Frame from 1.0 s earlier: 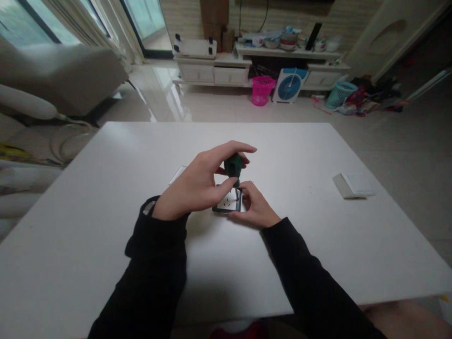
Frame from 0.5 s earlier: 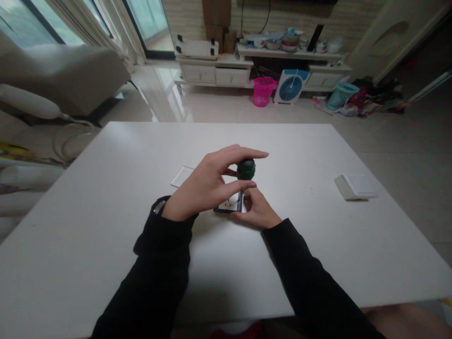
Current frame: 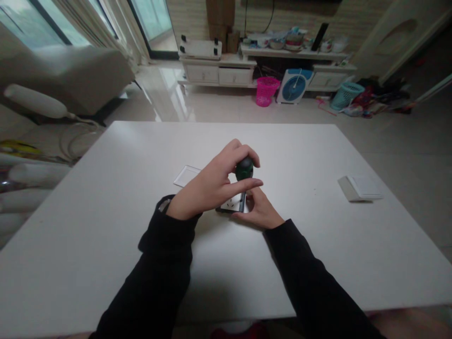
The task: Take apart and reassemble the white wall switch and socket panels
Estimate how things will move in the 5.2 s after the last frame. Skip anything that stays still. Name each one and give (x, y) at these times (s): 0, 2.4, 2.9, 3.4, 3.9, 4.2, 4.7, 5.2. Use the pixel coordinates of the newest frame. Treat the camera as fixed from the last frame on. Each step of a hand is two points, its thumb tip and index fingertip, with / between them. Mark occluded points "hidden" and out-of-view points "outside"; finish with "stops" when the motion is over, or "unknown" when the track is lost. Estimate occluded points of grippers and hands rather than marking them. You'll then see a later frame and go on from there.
green-handled screwdriver: (244, 172) (245, 180) (243, 188) (249, 187) (243, 183) (245, 184) (249, 187) (252, 185)
left hand: (262, 184)/(259, 170) (262, 184)/(270, 178) (246, 192)/(272, 189) (257, 191)/(282, 182) (257, 185)/(275, 174) (249, 187)/(282, 182) (251, 189)/(281, 188) (251, 191)/(267, 189)

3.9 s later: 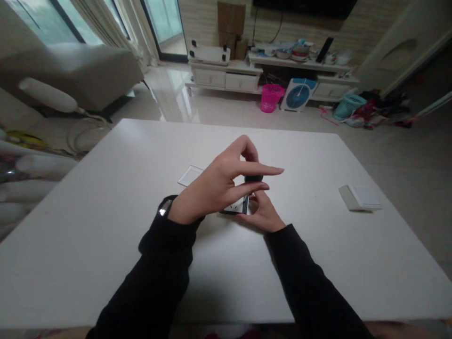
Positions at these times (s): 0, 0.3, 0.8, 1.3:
green-handled screwdriver: (252, 182) (255, 183) (259, 186) (262, 184)
left hand: (266, 185)/(284, 175) (259, 186)/(291, 183) (260, 188)/(290, 188) (260, 189)/(276, 188)

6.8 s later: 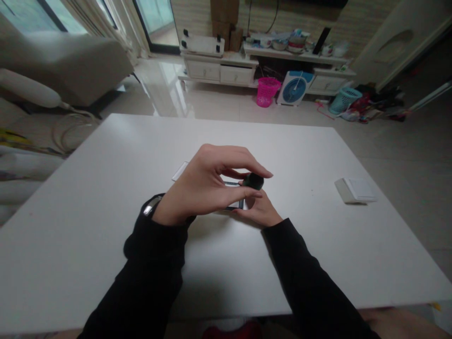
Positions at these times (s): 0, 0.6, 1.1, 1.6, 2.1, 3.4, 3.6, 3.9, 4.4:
green-handled screwdriver: (253, 183) (220, 148) (191, 157) (186, 153) (193, 173) (193, 171) (194, 168) (209, 167) (210, 168)
small metal screw: hidden hidden hidden (186, 207) (186, 207) (194, 210) (210, 206) (232, 203) (234, 201)
left hand: (262, 191)/(273, 182) (222, 118)/(195, 108) (180, 107)/(188, 110) (194, 123)/(190, 141) (209, 145)/(203, 154) (204, 133)/(197, 149) (191, 116)/(188, 142) (193, 111)/(193, 140) (193, 113)/(197, 144)
right hand: (230, 211)/(234, 186) (236, 214)/(237, 189) (233, 216)/(233, 190) (236, 217)/(236, 192) (237, 216)/(236, 191) (237, 216)/(237, 191) (236, 212)/(237, 191) (232, 211)/(233, 199) (233, 203)/(231, 204)

